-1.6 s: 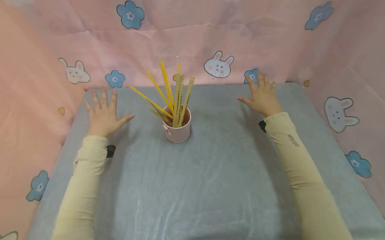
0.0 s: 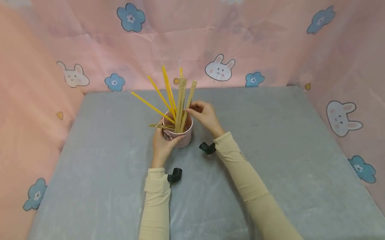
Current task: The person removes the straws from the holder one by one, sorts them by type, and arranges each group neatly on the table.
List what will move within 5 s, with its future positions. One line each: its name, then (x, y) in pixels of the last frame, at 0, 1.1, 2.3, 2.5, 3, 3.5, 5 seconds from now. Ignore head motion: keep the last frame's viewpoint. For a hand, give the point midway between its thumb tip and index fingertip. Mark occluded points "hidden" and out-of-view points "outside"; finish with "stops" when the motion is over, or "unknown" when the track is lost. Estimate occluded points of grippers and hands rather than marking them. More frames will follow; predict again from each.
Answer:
brown paper-wrapped straw: (188, 107) (208, 99) (221, 109) (216, 114) (206, 125) (203, 130) (200, 138)
right hand: (193, 109) (211, 98) (228, 101) (221, 106) (210, 117) (206, 122) (204, 127)

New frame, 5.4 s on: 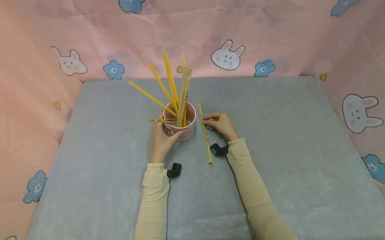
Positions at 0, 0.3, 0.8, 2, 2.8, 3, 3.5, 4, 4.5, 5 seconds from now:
right hand: (209, 121) (209, 120) (211, 115) (211, 116) (211, 116) (211, 116) (211, 116) (212, 113) (200, 98) (191, 95)

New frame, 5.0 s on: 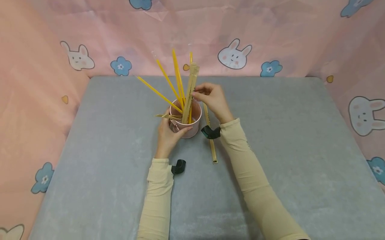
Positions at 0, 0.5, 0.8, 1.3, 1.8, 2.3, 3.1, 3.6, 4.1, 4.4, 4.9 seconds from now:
brown paper-wrapped straw: (191, 95) (191, 95) (192, 95) (196, 93) (199, 91) (202, 89) (211, 87) (220, 84) (232, 81) (234, 85) (230, 99)
right hand: (198, 93) (198, 93) (199, 93) (202, 92) (206, 89) (209, 87) (218, 84) (227, 80) (239, 77) (242, 80) (237, 92)

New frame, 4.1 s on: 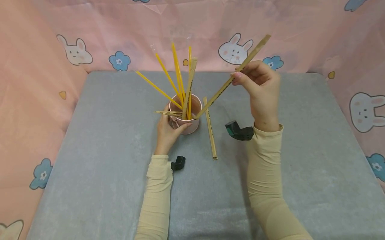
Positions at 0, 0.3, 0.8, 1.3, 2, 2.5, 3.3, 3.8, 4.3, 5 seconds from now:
brown paper-wrapped straw: (233, 77) (235, 81) (231, 96) (224, 111) (221, 119) (219, 122) (216, 125) (215, 126) stops
right hand: (240, 73) (243, 76) (238, 88) (231, 100) (226, 106) (224, 109) (219, 112) stops

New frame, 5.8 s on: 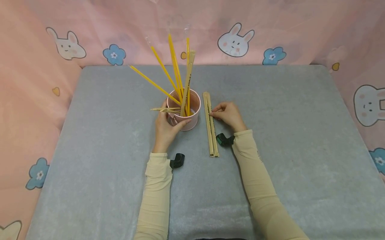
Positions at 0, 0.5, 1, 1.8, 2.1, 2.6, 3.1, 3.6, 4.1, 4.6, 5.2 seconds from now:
right hand: (217, 114) (217, 113) (217, 112) (217, 108) (218, 105) (215, 99) (205, 89) (197, 83) (193, 81) (193, 82) (198, 82)

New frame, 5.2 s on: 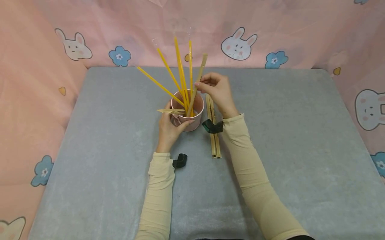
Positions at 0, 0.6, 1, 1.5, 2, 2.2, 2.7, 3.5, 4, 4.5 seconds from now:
brown paper-wrapped straw: (197, 86) (204, 82) (208, 80) (213, 79) (219, 77) (225, 76) (236, 77) (255, 77) (256, 84) (250, 92)
right hand: (202, 84) (209, 81) (213, 79) (217, 76) (225, 74) (230, 73) (240, 76) (260, 74) (262, 80) (257, 87)

